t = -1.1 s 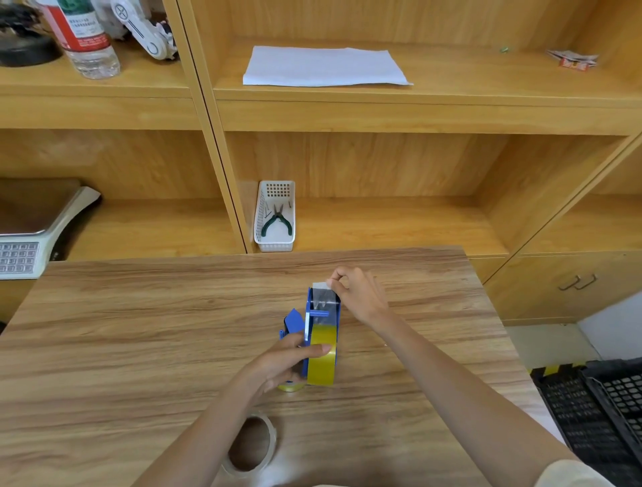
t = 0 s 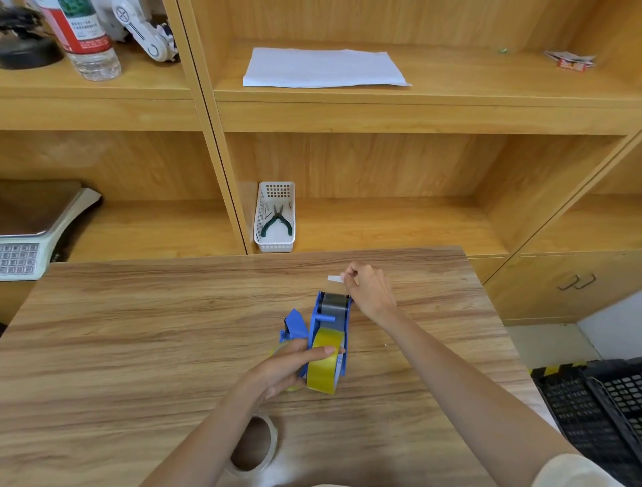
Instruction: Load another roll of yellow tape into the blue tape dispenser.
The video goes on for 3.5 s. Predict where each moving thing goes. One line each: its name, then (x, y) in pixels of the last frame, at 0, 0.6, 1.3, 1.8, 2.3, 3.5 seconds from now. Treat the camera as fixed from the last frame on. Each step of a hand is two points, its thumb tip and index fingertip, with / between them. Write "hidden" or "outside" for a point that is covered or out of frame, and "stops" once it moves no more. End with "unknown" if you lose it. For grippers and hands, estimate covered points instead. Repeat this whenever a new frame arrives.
blue tape dispenser with yellow tape roll: (328, 341) (325, 342) (327, 343) (326, 325) (359, 318) (348, 351)
left hand: (337, 350)/(340, 347) (334, 336)/(341, 348) (329, 337)/(340, 349) (323, 311)/(339, 328) (339, 305)/(332, 313) (333, 344)/(327, 335)
right hand: (347, 273)/(348, 284) (347, 274)/(349, 285) (346, 306)/(343, 303) (332, 295)/(330, 291) (351, 290)/(354, 288) (333, 324)/(351, 315)

